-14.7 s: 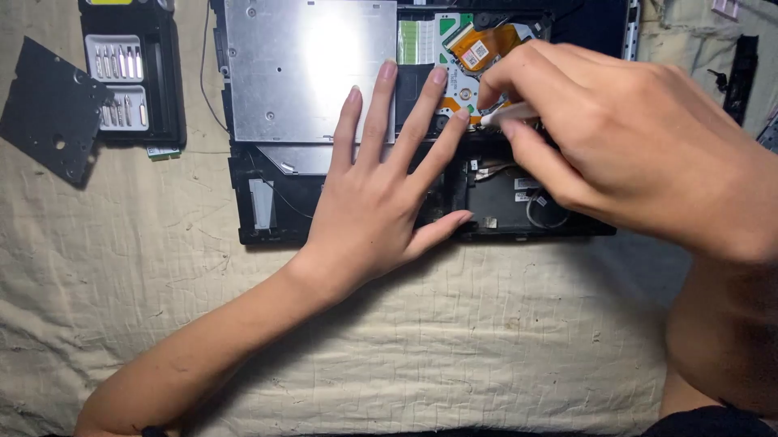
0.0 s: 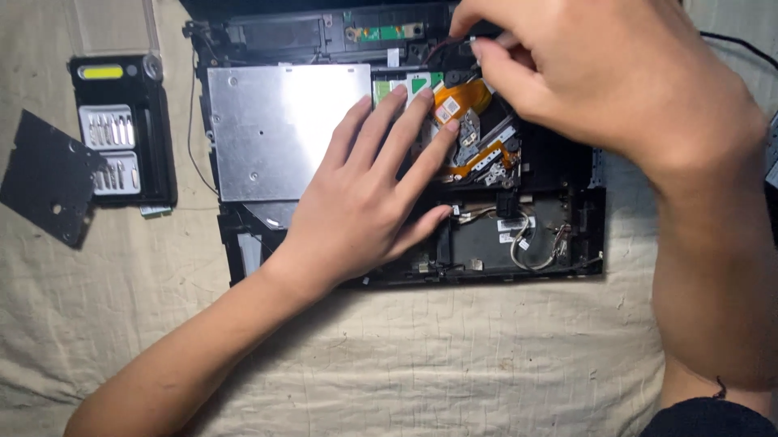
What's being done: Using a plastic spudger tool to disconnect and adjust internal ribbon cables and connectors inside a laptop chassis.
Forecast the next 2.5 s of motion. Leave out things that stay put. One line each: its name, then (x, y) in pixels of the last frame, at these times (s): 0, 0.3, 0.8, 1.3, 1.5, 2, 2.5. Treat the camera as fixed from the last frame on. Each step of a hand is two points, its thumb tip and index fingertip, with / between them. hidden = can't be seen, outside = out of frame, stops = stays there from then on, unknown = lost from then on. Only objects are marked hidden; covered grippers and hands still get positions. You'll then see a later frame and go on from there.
white precision screwdriver: (506, 44) (507, 44) (533, 34) (522, 34) stops
right hand: (491, 49)/(468, 26) (494, 47)/(469, 29) (503, 49)/(486, 25) (495, 50)/(484, 29) (497, 51)/(486, 30) (482, 32)/(491, 33) (493, 33)/(485, 24)

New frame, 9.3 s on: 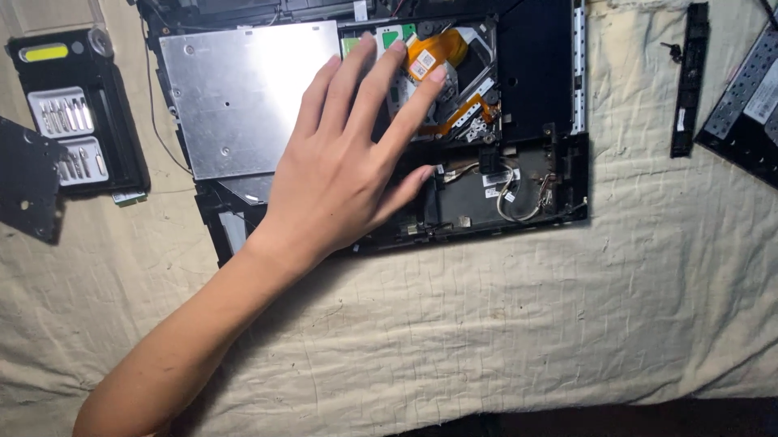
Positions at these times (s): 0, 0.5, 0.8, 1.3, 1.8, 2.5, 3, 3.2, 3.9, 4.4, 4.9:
white precision screwdriver: hidden (723, 175) (556, 113) (559, 108) (552, 118) (554, 111) (540, 114) (532, 119) (548, 113) (545, 112) (555, 103)
left hand: (435, 163)/(439, 74) (492, 258)/(462, 139) (493, 246)/(469, 142) (491, 241)/(474, 143) (493, 239)/(474, 143) (492, 243)/(472, 141) (492, 239)/(472, 144) (489, 239)/(470, 143) (486, 241)/(469, 143) stops

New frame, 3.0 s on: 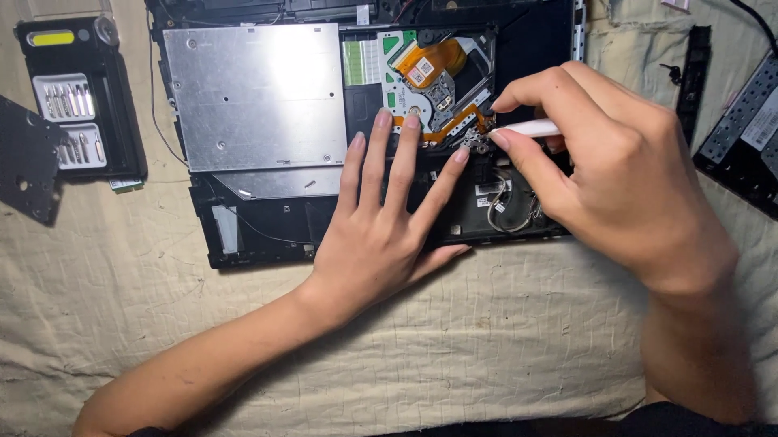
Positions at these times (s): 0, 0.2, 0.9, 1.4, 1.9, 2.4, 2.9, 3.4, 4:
white precision screwdriver: (532, 129) (525, 133) (542, 128) (538, 127) (549, 119) (529, 127) (540, 114) (530, 109) (526, 117)
right hand: (502, 128)/(508, 111) (503, 132)/(500, 117) (508, 109)/(507, 112) (508, 122)/(499, 100) (509, 108)/(506, 94) (505, 123)/(489, 99) (511, 90)/(507, 68) (500, 85)/(495, 69) (491, 90)/(495, 96)

